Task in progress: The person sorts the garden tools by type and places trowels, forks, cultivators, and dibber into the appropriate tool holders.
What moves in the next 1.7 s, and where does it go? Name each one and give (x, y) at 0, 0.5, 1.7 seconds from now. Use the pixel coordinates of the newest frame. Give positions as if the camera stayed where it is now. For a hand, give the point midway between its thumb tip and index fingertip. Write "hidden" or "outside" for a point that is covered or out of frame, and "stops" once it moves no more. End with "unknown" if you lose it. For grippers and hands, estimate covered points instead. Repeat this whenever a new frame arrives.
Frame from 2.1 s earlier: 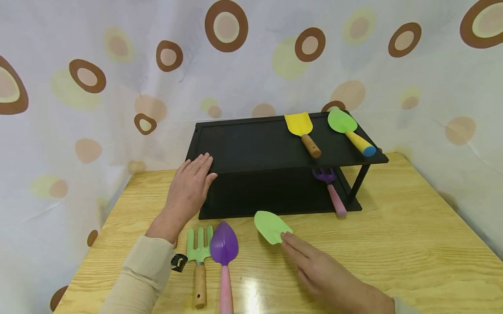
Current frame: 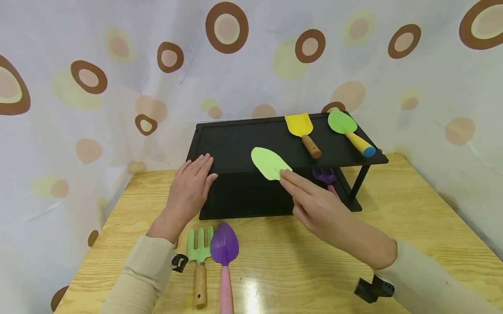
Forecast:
light green trowel with wooden handle: (275, 168) (277, 154) (266, 136)
right hand: (292, 189) (287, 174) (267, 155)

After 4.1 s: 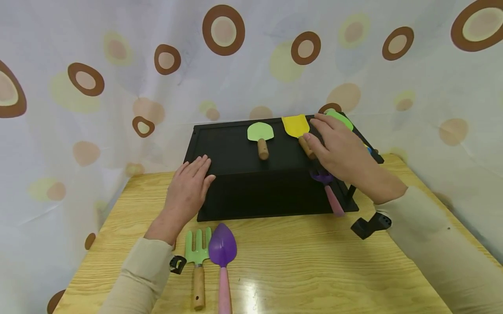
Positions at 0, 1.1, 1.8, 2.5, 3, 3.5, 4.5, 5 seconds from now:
right hand: (311, 128) (370, 139) (361, 156) stops

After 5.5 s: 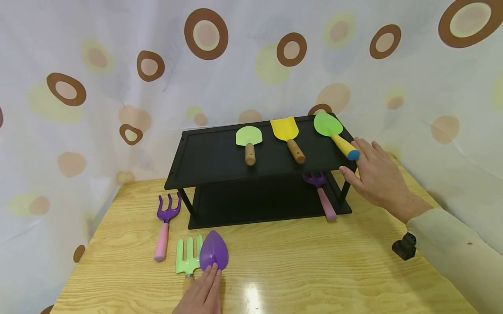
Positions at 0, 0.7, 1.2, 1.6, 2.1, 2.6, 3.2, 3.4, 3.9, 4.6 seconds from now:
purple trowel with pink handle: (214, 263) (214, 265) (217, 265) (217, 262) (216, 251) (209, 232) (203, 212) (201, 203) (199, 176) (199, 155)
left hand: (231, 283) (236, 291) (230, 286) (229, 285) (216, 277) (208, 261) (196, 247) (197, 231) (197, 201) (201, 173)

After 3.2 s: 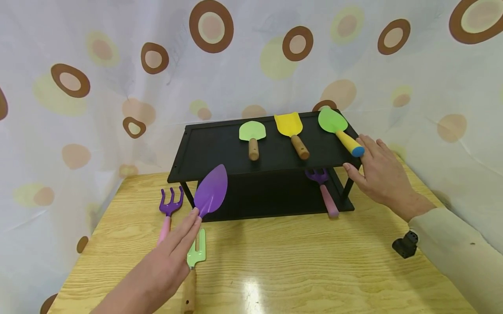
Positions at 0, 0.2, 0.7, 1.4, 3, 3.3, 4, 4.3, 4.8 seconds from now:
purple trowel with pink handle: (205, 206) (204, 198) (202, 170) (202, 149) (202, 140) stops
left hand: (198, 241) (199, 225) (200, 195) (204, 167) (212, 153) (215, 152) (197, 163) (189, 176) (185, 202)

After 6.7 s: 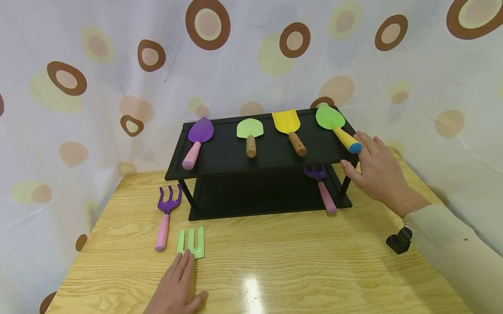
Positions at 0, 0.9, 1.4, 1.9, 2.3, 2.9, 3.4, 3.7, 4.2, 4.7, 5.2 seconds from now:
light green fork with wooden handle: (193, 256) (197, 253) (197, 249) (202, 241) (209, 230) (229, 211) (249, 199) (257, 195) (272, 189) (276, 184) (277, 185)
left hand: (209, 267) (204, 264) (200, 260) (204, 253) (212, 243) (229, 223) (248, 211) (259, 205) (277, 196) (284, 193) (292, 203)

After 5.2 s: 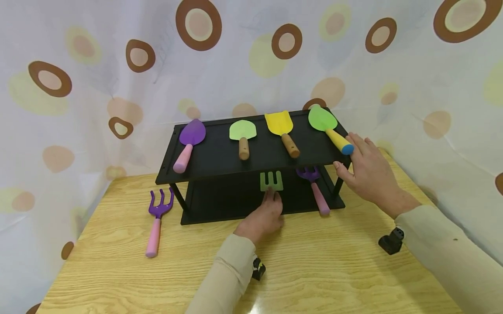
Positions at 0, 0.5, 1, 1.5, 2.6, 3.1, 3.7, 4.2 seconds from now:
left hand: (286, 204) (286, 201) (281, 204) (261, 219) (192, 232) unknown

